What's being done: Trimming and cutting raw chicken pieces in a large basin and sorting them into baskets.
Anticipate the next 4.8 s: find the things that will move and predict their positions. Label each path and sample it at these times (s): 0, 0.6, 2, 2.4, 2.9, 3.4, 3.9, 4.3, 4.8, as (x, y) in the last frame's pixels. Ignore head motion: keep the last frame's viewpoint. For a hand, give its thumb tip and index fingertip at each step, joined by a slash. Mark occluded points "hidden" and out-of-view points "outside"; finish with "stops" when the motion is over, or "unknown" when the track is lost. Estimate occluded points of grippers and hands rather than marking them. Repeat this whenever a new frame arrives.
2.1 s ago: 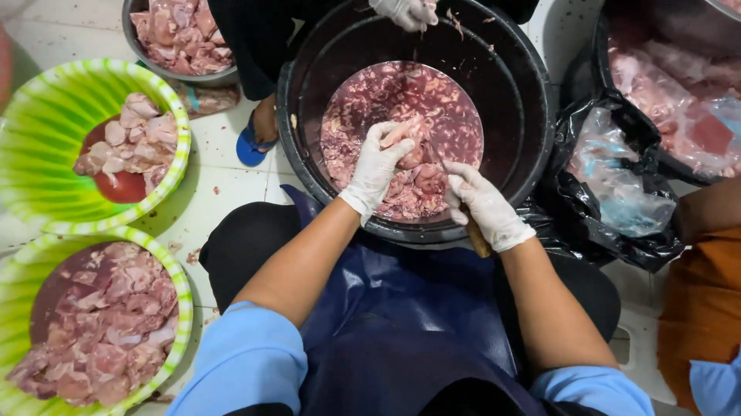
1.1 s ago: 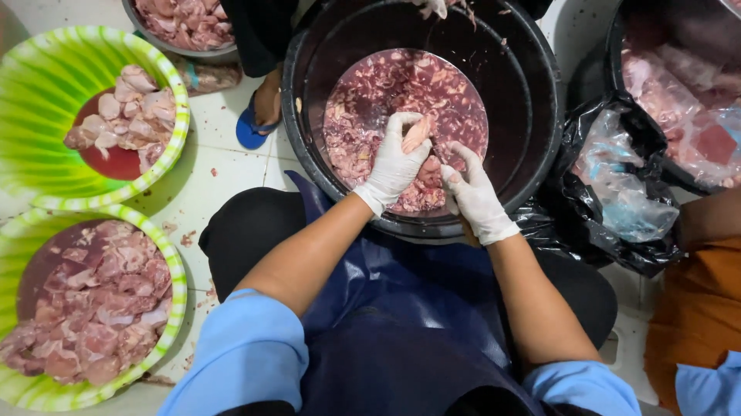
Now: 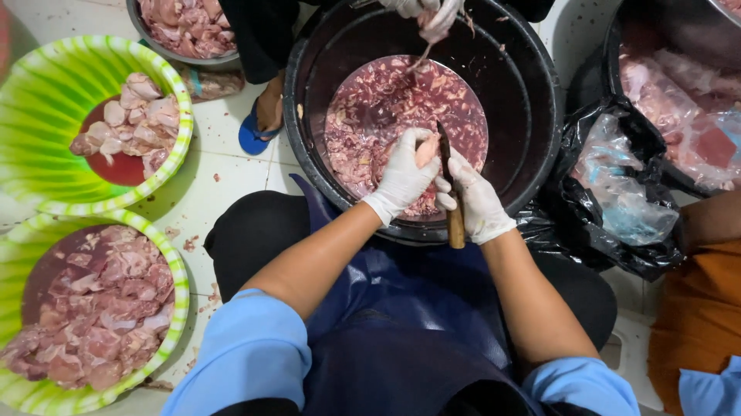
wooden-handled knife: (449, 183) (449, 195) (455, 182) (477, 174) (471, 174) (458, 189) (498, 178) (463, 199) (467, 203)
raw chicken piece: (427, 151) (432, 161) (441, 176) (443, 159) (436, 156) (429, 150) (430, 147) (439, 161) (434, 164)
left hand: (438, 160)/(428, 136) (435, 168)/(432, 141) (436, 180)/(448, 145) (438, 172)/(425, 120) (451, 166)/(439, 149) (439, 154)/(428, 129) (428, 151)/(421, 127) (437, 170)/(426, 144) (438, 180)/(434, 151)
right hand: (447, 158)/(440, 140) (442, 161)/(445, 146) (454, 164)/(447, 166) (463, 170)/(467, 150) (449, 170)/(459, 161) (464, 164)/(459, 138) (515, 145)/(487, 141) (455, 181)/(458, 139) (459, 184)/(458, 143)

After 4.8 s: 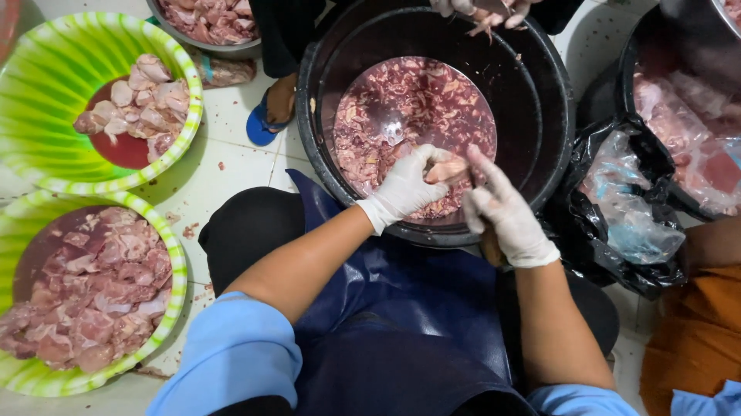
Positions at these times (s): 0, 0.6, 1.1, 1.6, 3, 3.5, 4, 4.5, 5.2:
wooden-handled knife: (480, 210) (469, 214) (466, 211) (473, 205) (480, 206) (555, 198) (590, 200) (609, 187) (603, 181)
raw chicken piece: (447, 169) (447, 173) (448, 176) (437, 165) (86, 294) hidden hidden hidden hidden
left hand: (450, 185)/(448, 156) (446, 189)/(449, 169) (446, 190)/(449, 172) (443, 181)/(448, 155) (106, 299)/(93, 306) (179, 188)/(165, 174) (397, 180)/(396, 167) (433, 178)/(432, 178) (423, 195)/(432, 175)
right hand: (473, 191)/(475, 150) (456, 199)/(460, 154) (461, 195)/(461, 158) (471, 188)/(469, 153) (480, 185)/(464, 187) (575, 185)/(551, 175) (614, 191)/(580, 173) (631, 182)/(597, 167) (622, 177)/(593, 165)

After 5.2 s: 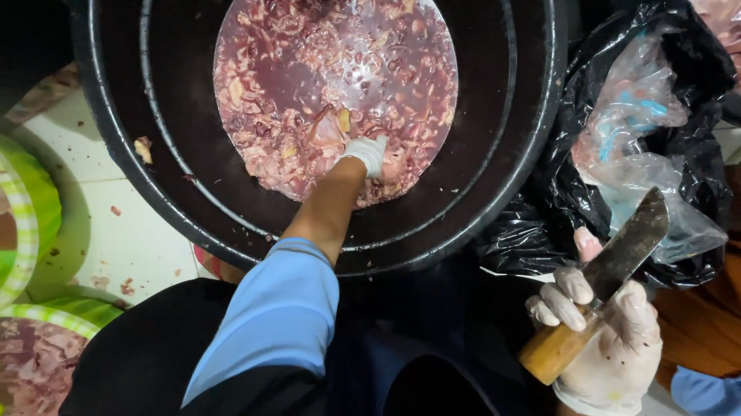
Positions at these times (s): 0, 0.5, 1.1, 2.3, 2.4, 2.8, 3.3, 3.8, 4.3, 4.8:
wooden-handled knife: (596, 287) (601, 331) (498, 332) (397, 277) (396, 278) (391, 282) (416, 228) (421, 243) (407, 243) (381, 246)
raw chicken piece with pale skin: hidden hidden hidden (361, 265) (362, 259) (363, 247) (379, 220) (384, 223) (366, 210) (340, 224)
ragged raw chicken piece: hidden hidden (338, 209) (331, 280) (334, 269) (343, 240) (329, 209) (317, 201) (300, 196) hidden
left hand: (376, 171)/(383, 135) (389, 189)/(383, 162) (332, 209)/(341, 190) (316, 296)/(315, 251) (317, 281)/(316, 236) (320, 239)/(321, 201) (306, 221)/(302, 197) (307, 224)/(295, 190) (353, 214)/(353, 192) (346, 266)/(319, 205)
right hand: (630, 293)/(584, 235) (633, 340)/(586, 273) (514, 310)/(493, 265) (354, 291)/(363, 255) (347, 296)/(360, 248) (338, 296)/(354, 257) (356, 247)/(392, 204) (378, 233)/(396, 219) (392, 227)/(397, 241) (351, 249)/(357, 223)

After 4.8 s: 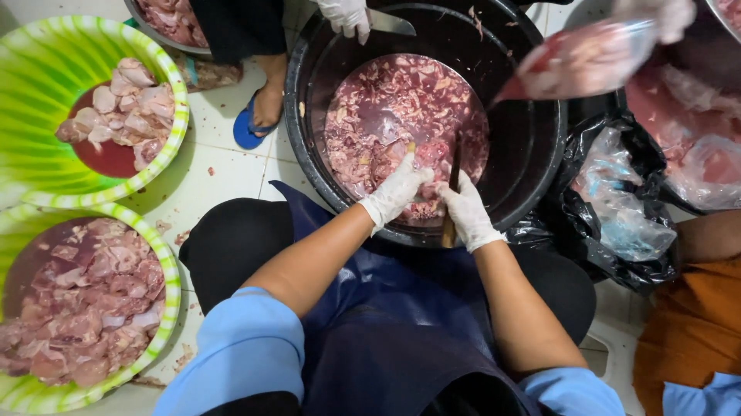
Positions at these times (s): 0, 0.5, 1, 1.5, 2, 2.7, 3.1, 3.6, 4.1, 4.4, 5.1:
wooden-handled knife: (453, 187) (448, 193) (449, 187) (440, 197) (443, 201) (446, 209) (427, 193) (450, 193) (450, 196) (446, 197) (437, 200)
raw chicken piece with pale skin: (433, 162) (425, 162) (427, 172) (421, 182) (422, 172) (421, 175) (421, 173) (406, 175) (412, 176) (406, 179) (413, 176)
left hand: (441, 174)/(419, 152) (433, 184)/(427, 159) (438, 199)/(420, 164) (446, 205)/(435, 179) (447, 199)/(440, 176) (434, 199)/(423, 166) (436, 196)/(434, 174) (410, 159)/(410, 154) (413, 156)/(414, 157) (417, 165)/(415, 165) (423, 186)/(414, 166)
right hand: (433, 184)/(438, 171) (441, 183)/(446, 146) (449, 168)/(438, 156) (431, 181)/(429, 157) (431, 192)/(436, 157) (439, 195)/(442, 158) (428, 192)/(434, 161) (446, 203)/(443, 177) (448, 207)/(447, 182) (443, 207)/(444, 181) (433, 208)/(436, 170)

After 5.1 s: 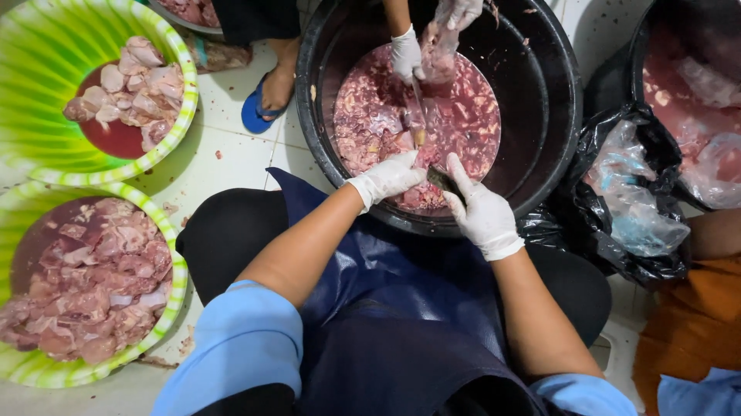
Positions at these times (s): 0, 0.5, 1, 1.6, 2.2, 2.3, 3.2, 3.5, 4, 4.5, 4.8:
wooden-handled knife: (452, 187) (451, 187) (462, 199) (450, 192) (450, 171) (458, 171) (458, 195) (463, 202) (437, 195) (470, 197) (465, 203)
raw chicken piece with pale skin: (426, 164) (431, 163) (431, 164) (434, 163) (436, 174) (438, 173) (432, 174) (432, 160) (432, 165) (439, 166) (445, 165)
left hand: (437, 174)/(428, 154) (441, 177)/(433, 158) (437, 172)/(437, 162) (436, 179)/(434, 169) (427, 187)/(430, 177) (429, 186)/(431, 176) (438, 183)/(443, 157) (439, 173)/(434, 155) (432, 158)/(445, 141) (438, 183)/(452, 133) (440, 177)/(454, 137)
right hand: (447, 196)/(452, 157) (438, 187)/(447, 149) (466, 171)/(458, 197) (444, 179)/(443, 154) (446, 172)/(449, 157) (453, 166)/(458, 155) (458, 179)/(448, 166) (456, 180)/(455, 164) (421, 205)/(425, 170) (469, 189)/(472, 154) (459, 184)/(466, 148)

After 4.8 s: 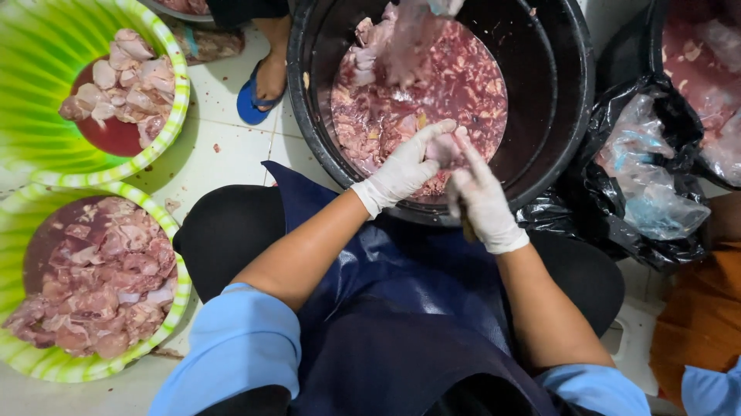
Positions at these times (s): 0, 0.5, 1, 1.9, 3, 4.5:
wooden-handled knife: (464, 191) (478, 171) (467, 203) (465, 199) (470, 195) (497, 173)
raw chicken piece with pale skin: (443, 150) (444, 156) (439, 165) (442, 164) (438, 158) (458, 158)
left hand: (439, 163)/(452, 119) (440, 170)/(460, 130) (440, 184)/(443, 116) (428, 183)/(434, 112) (430, 181)/(433, 183) (422, 183)/(430, 163)
right hand: (458, 171)/(464, 132) (481, 159)/(475, 136) (458, 183)/(460, 142) (452, 186)/(449, 143) (468, 173)/(463, 137) (517, 159)/(484, 168)

